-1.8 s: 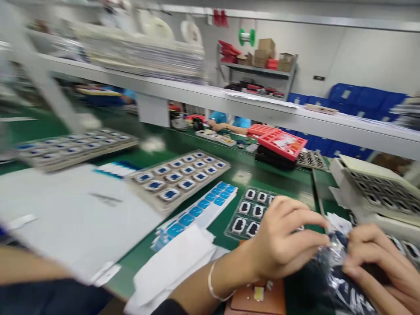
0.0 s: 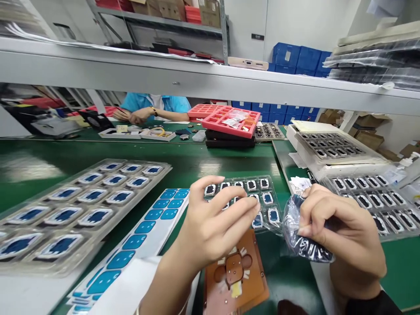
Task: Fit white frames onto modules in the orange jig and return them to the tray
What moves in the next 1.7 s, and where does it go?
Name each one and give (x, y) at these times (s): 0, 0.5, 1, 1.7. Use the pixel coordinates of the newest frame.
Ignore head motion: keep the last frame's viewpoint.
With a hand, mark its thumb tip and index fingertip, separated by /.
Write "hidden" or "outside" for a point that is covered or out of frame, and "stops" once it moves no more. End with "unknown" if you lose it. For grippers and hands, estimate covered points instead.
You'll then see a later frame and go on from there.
left hand: (251, 207)/(256, 214) (235, 203)/(240, 206) (261, 222)/(255, 222) (311, 283)/(292, 244)
right hand: (299, 229)/(315, 241) (304, 209)/(321, 219) (286, 236)/(296, 223) (298, 239)/(281, 221)

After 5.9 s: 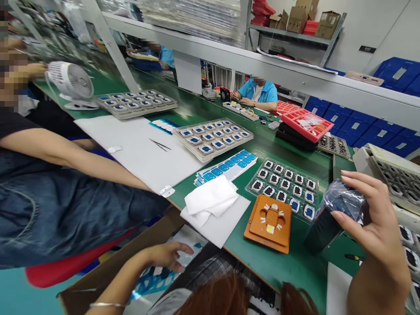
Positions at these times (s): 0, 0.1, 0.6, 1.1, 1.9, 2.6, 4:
plastic-wrapped pack of blue adhesive sheets: (335, 214) (332, 214) (328, 204) (330, 197) (335, 199) (311, 199) (300, 191)
right hand: (333, 206)/(339, 182) (331, 206)/(341, 183) (326, 202)/(350, 174) (320, 209)/(328, 181) (343, 233)/(350, 196) (325, 208)/(344, 204) (291, 222)/(310, 174)

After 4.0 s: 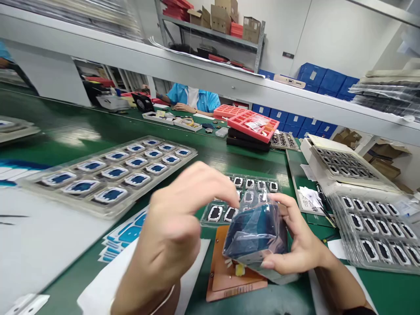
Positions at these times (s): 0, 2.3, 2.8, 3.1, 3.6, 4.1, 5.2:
plastic-wrapped pack of blue adhesive sheets: (257, 238) (266, 248) (243, 230) (249, 229) (268, 229) (269, 221) (289, 185)
left hand: (200, 227)/(242, 210) (243, 231)/(234, 234) (239, 254)/(229, 240) (235, 260)/(234, 246) (251, 244)/(250, 212) (242, 188)/(241, 192) (242, 192)/(246, 162)
right hand: (259, 270)/(267, 198) (270, 231)/(280, 191) unknown

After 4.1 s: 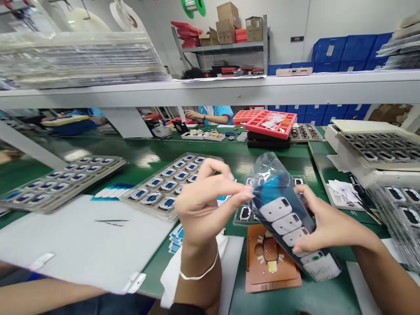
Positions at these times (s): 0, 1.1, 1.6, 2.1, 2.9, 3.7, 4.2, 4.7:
plastic-wrapped pack of blue adhesive sheets: (289, 220) (306, 181) (293, 205) (291, 221) (322, 247) (329, 250) (328, 254) (351, 270)
left hand: (252, 193)/(252, 196) (258, 194)/(257, 164) (257, 175)/(240, 167) (272, 188)/(257, 189) (284, 210)/(279, 205) (308, 227)/(323, 229) (307, 227)/(319, 237) (318, 238)/(338, 240)
right hand: (296, 249)/(285, 196) (324, 186)/(308, 173) (296, 213)/(288, 190) (289, 243)/(287, 211) (312, 222)/(311, 198) (328, 228)/(317, 223) (318, 233)/(318, 231) (350, 250)/(345, 243)

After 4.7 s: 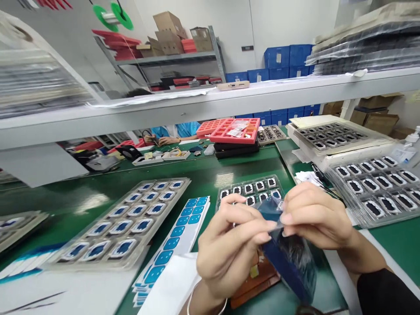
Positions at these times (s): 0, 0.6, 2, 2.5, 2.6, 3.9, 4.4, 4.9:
plastic-wrapped pack of blue adhesive sheets: (287, 251) (287, 239) (286, 249) (285, 247) (285, 247) (287, 255) (297, 245) (297, 244)
left hand: (264, 233)/(277, 230) (264, 213)/(276, 222) (258, 223)/(272, 227) (260, 225)/(274, 225) (260, 225)/(275, 223) (268, 228)/(279, 239) (289, 273)/(301, 288) (254, 218)/(265, 218)
right hand: (288, 235)/(283, 230) (286, 206)/(277, 203) (281, 221)/(275, 229) (280, 222)/(277, 230) (280, 222)/(278, 229) (283, 226)/(287, 242) (298, 197)/(301, 207) (294, 204)/(291, 212)

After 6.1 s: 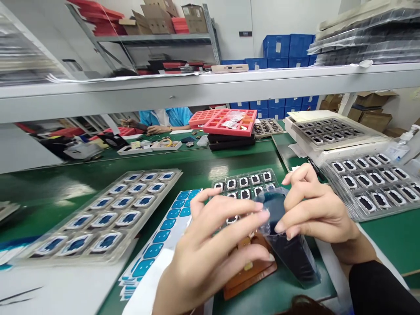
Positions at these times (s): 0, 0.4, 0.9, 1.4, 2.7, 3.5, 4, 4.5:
plastic-wrapped pack of blue adhesive sheets: (290, 241) (285, 236) (286, 223) (285, 229) (229, 211) (214, 205) (219, 182) (223, 185)
left hand: (268, 246)/(263, 216) (244, 233)/(262, 235) (253, 230)/(255, 245) (247, 212)/(261, 215) (211, 215)/(208, 218) (45, 279)/(90, 265) unknown
right hand: (286, 239)/(277, 235) (293, 208)/(285, 213) (299, 171)/(295, 178) (296, 208)/(302, 196) (283, 253)/(264, 171) (266, 185)/(256, 175) (274, 177)/(266, 158) (284, 177)/(272, 159)

